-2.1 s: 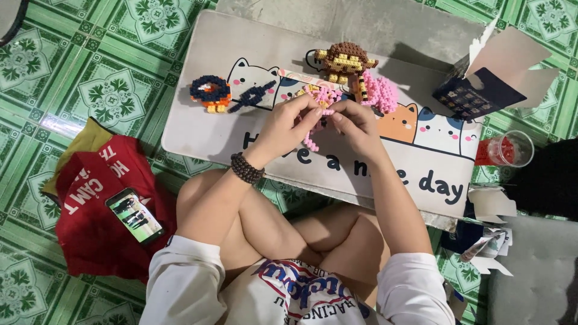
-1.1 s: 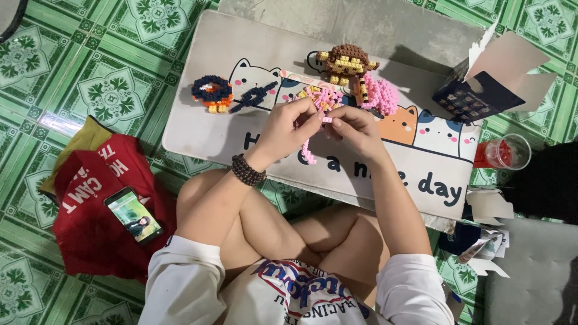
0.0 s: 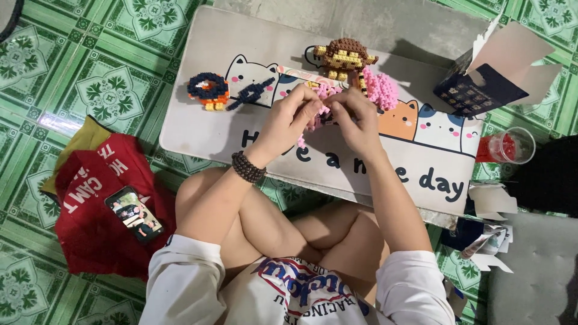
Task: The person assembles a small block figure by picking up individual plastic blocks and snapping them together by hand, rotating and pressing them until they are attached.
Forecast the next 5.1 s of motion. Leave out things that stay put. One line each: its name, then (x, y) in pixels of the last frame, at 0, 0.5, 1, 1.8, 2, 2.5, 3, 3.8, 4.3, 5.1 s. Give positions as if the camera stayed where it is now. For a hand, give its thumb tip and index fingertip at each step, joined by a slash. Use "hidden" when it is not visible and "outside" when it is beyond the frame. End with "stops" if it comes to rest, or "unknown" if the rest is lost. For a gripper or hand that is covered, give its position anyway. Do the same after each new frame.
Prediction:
pink block strip: (314, 122) (324, 108) (323, 108) (321, 110) (321, 110) (314, 112) (333, 125) (326, 105) (323, 103) (320, 97)
left hand: (318, 102)/(320, 106) (321, 110)/(318, 114) (319, 110)/(312, 118) (323, 113)/(324, 110) (323, 116)/(321, 107) (322, 114)/(321, 113) (330, 122)/(331, 126) (322, 107)/(319, 107) (320, 106)/(323, 102) (314, 104)/(316, 95)
right hand: (333, 103)/(326, 103) (336, 111)/(326, 114) (334, 109)/(324, 114) (329, 107)/(326, 104) (335, 100)/(324, 98) (336, 108)/(325, 117) (324, 117)/(318, 120) (334, 105)/(326, 107) (339, 100)/(330, 108) (332, 100)/(328, 100)

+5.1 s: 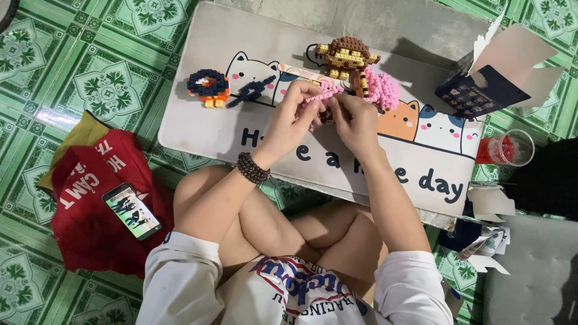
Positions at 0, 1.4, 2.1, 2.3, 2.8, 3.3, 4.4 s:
pink block strip: (322, 96) (318, 108) (320, 102) (321, 103) (321, 104) (321, 106) (331, 109)
left hand: (316, 102)/(319, 93) (319, 109)/(317, 106) (314, 102)/(322, 94) (317, 105)/(322, 98) (318, 106)/(319, 100) (319, 109)/(320, 103) (326, 112)/(325, 110)
right hand: (334, 99)/(330, 99) (328, 113)/(326, 109) (331, 101)/(325, 95) (330, 104)/(327, 101) (330, 105)/(328, 103) (330, 106)/(328, 105) (343, 104)/(331, 115)

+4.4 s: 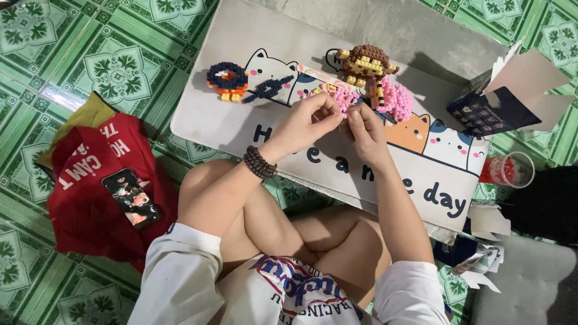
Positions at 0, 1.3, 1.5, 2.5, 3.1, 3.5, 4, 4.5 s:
pink block strip: (344, 115) (338, 117) (339, 116) (333, 122) (325, 121) (318, 114) (323, 101) (332, 103)
left hand: (340, 118)/(339, 116) (329, 108)/(334, 113) (337, 106)/(338, 118) (340, 122)/(340, 126) (339, 123)/(335, 123) (330, 115)/(330, 114) (328, 101)/(330, 96) (324, 103)/(343, 93)
right hand: (356, 111)/(343, 121) (357, 110)/(345, 122) (356, 111)/(343, 122) (355, 117)/(347, 126) (350, 115)/(340, 129) (334, 125)/(334, 135) (347, 105)/(345, 101) (343, 111)/(336, 105)

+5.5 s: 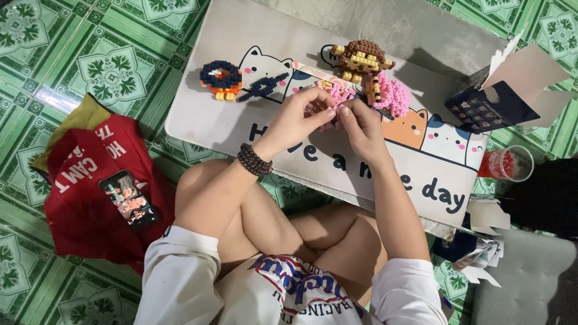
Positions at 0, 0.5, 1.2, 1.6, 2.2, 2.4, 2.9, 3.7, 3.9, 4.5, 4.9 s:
navy block piece: (263, 87) (263, 87) (263, 87) (263, 87) (263, 87) (263, 87) (263, 87) (300, 90) (310, 91) (269, 57) (277, 79)
left hand: (332, 113)/(334, 108) (337, 111)/(338, 104) (333, 107)/(335, 106) (335, 109)/(336, 108) (337, 108)/(339, 110) (342, 111)/(344, 112) (324, 98)/(326, 95) (282, 88)/(288, 69) (308, 97)/(320, 71) (286, 62)/(284, 51) (328, 99)/(328, 90)
right hand: (344, 107)/(335, 114) (341, 107)/(338, 112) (346, 105)/(336, 114) (344, 106)/(336, 115) (347, 105)/(341, 112) (353, 101)/(348, 109) (345, 101)/(343, 99) (352, 105)/(347, 98) (341, 116)/(333, 105) (394, 85)/(393, 74) (359, 97)/(376, 76)

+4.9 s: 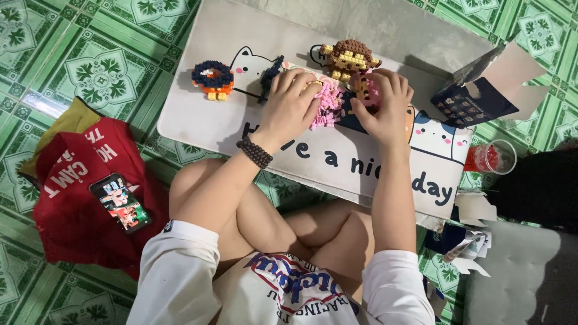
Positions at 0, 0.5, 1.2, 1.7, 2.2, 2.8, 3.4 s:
pink block figure: (373, 91) (387, 92) (388, 96) (364, 91) (380, 94) stops
pink, yellow and brown block ring: (363, 88) (375, 85) (345, 103) (324, 72) (330, 76) (334, 88) (322, 103)
left hand: (320, 98)/(319, 90) (315, 91)/(319, 86) (332, 109)/(337, 100) (314, 83)/(317, 81) (319, 88)/(318, 84) (323, 97)/(330, 86) (325, 108)/(325, 104)
right hand: (350, 96)/(366, 75) (381, 87)/(381, 78) (339, 104)/(357, 84) (356, 89)/(374, 73) (375, 88)/(378, 83) (352, 98)/(340, 104) (334, 111)/(328, 116)

